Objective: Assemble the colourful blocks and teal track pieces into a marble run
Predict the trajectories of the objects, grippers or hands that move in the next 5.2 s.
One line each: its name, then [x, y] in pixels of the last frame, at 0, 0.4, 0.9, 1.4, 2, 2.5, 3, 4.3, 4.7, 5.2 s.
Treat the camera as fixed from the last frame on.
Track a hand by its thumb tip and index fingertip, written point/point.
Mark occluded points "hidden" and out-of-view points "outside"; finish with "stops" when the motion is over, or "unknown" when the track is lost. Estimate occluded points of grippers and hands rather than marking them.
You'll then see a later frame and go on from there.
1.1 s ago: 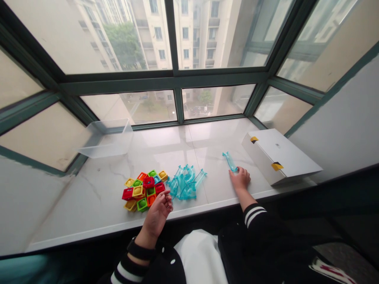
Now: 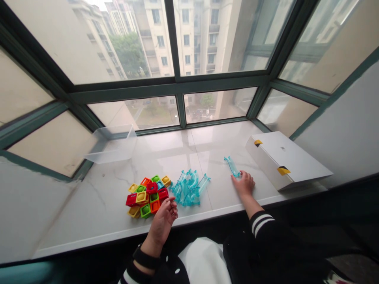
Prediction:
teal curved track piece: hidden hidden hidden [194, 193] [194, 194] [190, 199] [185, 199] [215, 172] [221, 167] [219, 167]
left hand: [171, 202]/[173, 199] [171, 201]/[173, 199] [182, 205]/[179, 201] [186, 208]/[183, 202] [187, 209]/[185, 200] [180, 200]/[179, 199] [176, 196]/[175, 191] [190, 199]/[191, 197] [187, 200]/[188, 198] [186, 201]/[188, 199]
right hand: [234, 175]/[240, 172] [239, 177]/[242, 174] [204, 190]/[201, 183] [201, 191]/[199, 190] [201, 189]/[201, 188] [198, 197]/[198, 195] [198, 203]/[194, 201] [218, 184]/[217, 184] [223, 176]/[222, 176] [221, 176]/[219, 175]

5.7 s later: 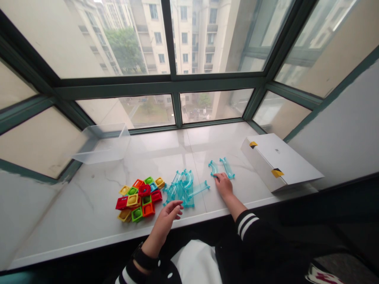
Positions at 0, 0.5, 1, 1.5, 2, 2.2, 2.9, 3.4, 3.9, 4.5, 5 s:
teal straight track piece: [200, 189] [200, 189] [200, 189] [200, 189] [200, 189] [200, 189] [186, 200] [183, 203] [196, 193] [179, 211] [174, 215]
left hand: [181, 205]/[182, 203] [181, 206]/[183, 204] [181, 207]/[182, 204] [180, 207]/[182, 204] [181, 208]/[182, 206] [180, 209]/[181, 206] [179, 211]/[181, 207] [180, 211]/[182, 207] [180, 211]/[182, 208] [178, 207]/[180, 206] [170, 204]/[172, 200]
right hand: [217, 178]/[213, 176] [216, 178]/[213, 175] [216, 178]/[214, 176] [217, 179]/[215, 174] [204, 193]/[201, 184] [197, 198]/[192, 186] [199, 203]/[189, 192] [197, 204]/[188, 196] [208, 185]/[206, 177] [202, 197]/[198, 197] [202, 195]/[191, 201]

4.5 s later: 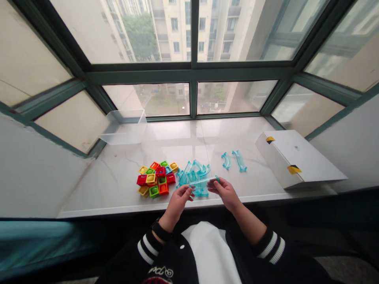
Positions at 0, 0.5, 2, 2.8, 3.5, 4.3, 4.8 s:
teal straight track piece: [203, 182] [198, 185] [218, 162] [214, 160] stops
left hand: [192, 188]/[193, 188] [185, 184]/[186, 182] [218, 177]/[216, 170] [221, 175]/[217, 168] unknown
right hand: [214, 182]/[211, 182] [215, 180]/[204, 185] [217, 172]/[221, 166] [214, 171]/[215, 163] [217, 174]/[216, 166] stops

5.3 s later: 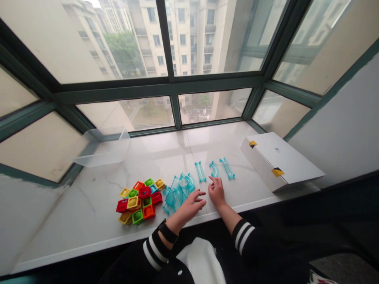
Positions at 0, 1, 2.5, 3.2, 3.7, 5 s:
teal curved track piece: hidden hidden [178, 200] [180, 203] [177, 197] [182, 189]
left hand: [206, 200]/[206, 193] [170, 208]/[174, 203] [175, 211]/[174, 201] [177, 212]/[176, 202] [173, 208]/[174, 204] [180, 203]/[182, 200]
right hand: [213, 184]/[210, 177] [213, 182]/[215, 173] [187, 200]/[183, 199] [189, 202]/[187, 203] [186, 203]/[181, 196] [189, 207]/[185, 204]

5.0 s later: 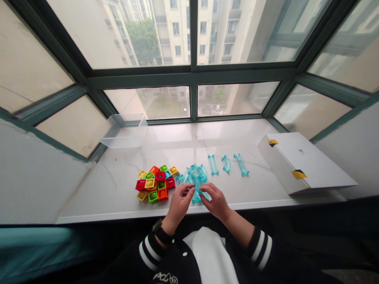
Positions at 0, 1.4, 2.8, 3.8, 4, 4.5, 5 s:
teal curved track piece: [197, 177] [228, 160] stops
left hand: [194, 189]/[195, 187] [223, 165]/[225, 165] [222, 163]/[223, 162] [222, 163]/[223, 163] [222, 163]/[223, 163] [224, 163]/[224, 163] [213, 159]/[214, 158]
right hand: [202, 194]/[199, 191] [235, 171]/[232, 170] [229, 171]/[226, 169] [229, 171]/[226, 169] [229, 171]/[226, 169] [229, 171]/[226, 169] [231, 173]/[228, 167]

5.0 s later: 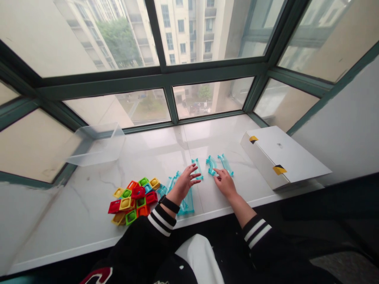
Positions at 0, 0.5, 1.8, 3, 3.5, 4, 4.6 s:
teal straight track piece: [172, 183] [172, 183] [160, 193] [153, 204] [163, 194] [177, 197] [184, 185]
left hand: [193, 166]/[196, 164] [151, 196]/[151, 192] [159, 201]/[157, 202] [142, 206]/[144, 212] [145, 205]/[149, 202] [171, 208]/[172, 198] [180, 213]/[185, 203]
right hand: [216, 177]/[213, 171] [212, 197]/[210, 194] [194, 202]/[191, 194] [185, 192]/[184, 183] [186, 194]/[182, 190] [178, 211]/[173, 198] [188, 204]/[185, 199]

